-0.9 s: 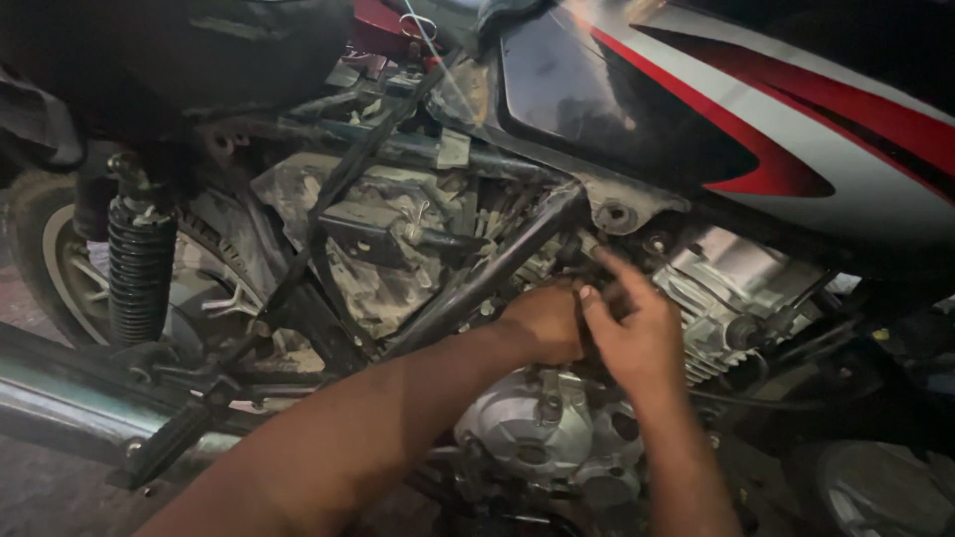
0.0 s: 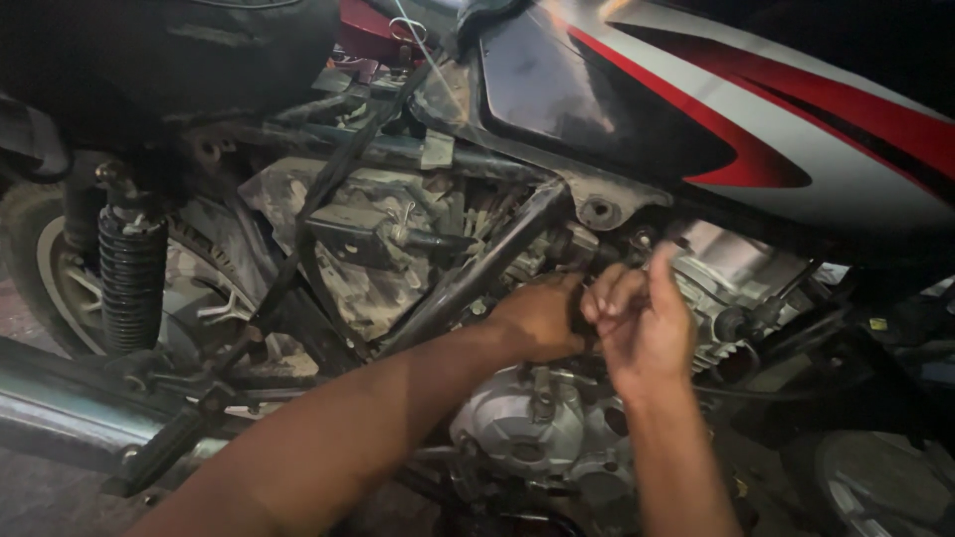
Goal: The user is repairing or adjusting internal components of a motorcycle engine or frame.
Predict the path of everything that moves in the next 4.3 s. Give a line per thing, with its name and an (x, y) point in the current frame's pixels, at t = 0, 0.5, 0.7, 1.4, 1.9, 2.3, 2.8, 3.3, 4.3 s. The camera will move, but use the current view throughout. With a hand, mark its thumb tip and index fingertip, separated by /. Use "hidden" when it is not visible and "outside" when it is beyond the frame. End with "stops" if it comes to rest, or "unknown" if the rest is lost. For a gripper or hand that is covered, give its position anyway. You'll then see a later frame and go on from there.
left hand: (585, 350)/(576, 275) (588, 349)/(578, 294) (586, 348)/(572, 284) (547, 375)/(519, 335) (595, 376)/(545, 284) (605, 342)/(553, 267) (589, 356)/(572, 331) (545, 309)/(532, 249) (466, 261)/(458, 150)
right hand: (668, 253)/(627, 312) (627, 256)/(599, 240) (639, 268)/(616, 224) (583, 266)/(591, 230) (588, 278)/(593, 237) (584, 280)/(590, 238) (574, 277)/(581, 232) (600, 257)/(594, 249) (588, 256)/(575, 267)

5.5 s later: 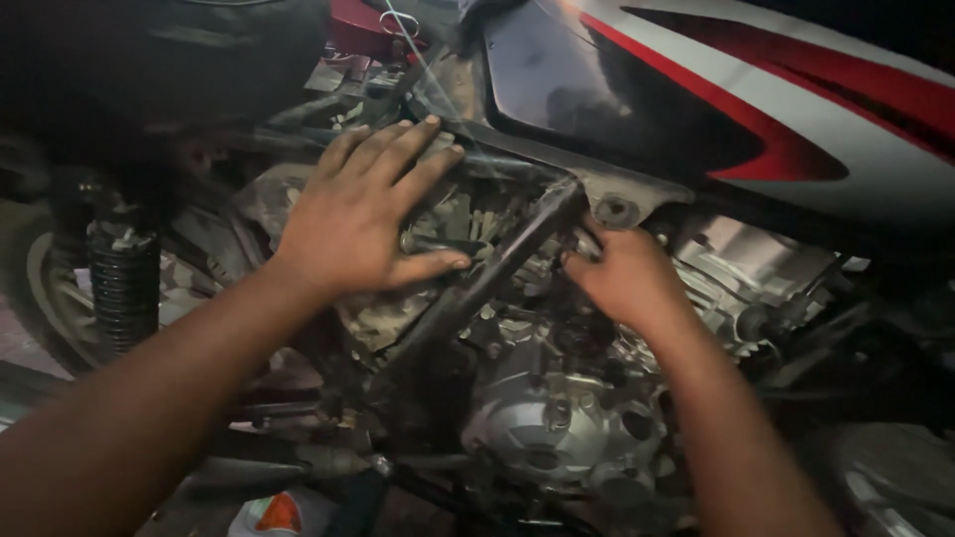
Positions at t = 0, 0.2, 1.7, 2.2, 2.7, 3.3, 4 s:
left hand: (466, 263)/(451, 146) (467, 263)/(453, 147) (460, 180)/(424, 92) (458, 172)/(424, 99) (460, 174)/(426, 105) (460, 173)/(425, 111) (468, 178)/(431, 114)
right hand: (567, 262)/(584, 217) (571, 249)/(584, 223) (605, 290)/(593, 272) (535, 323)/(552, 273) (537, 327)/(545, 336) (542, 333)/(565, 364) (537, 336)/(564, 364)

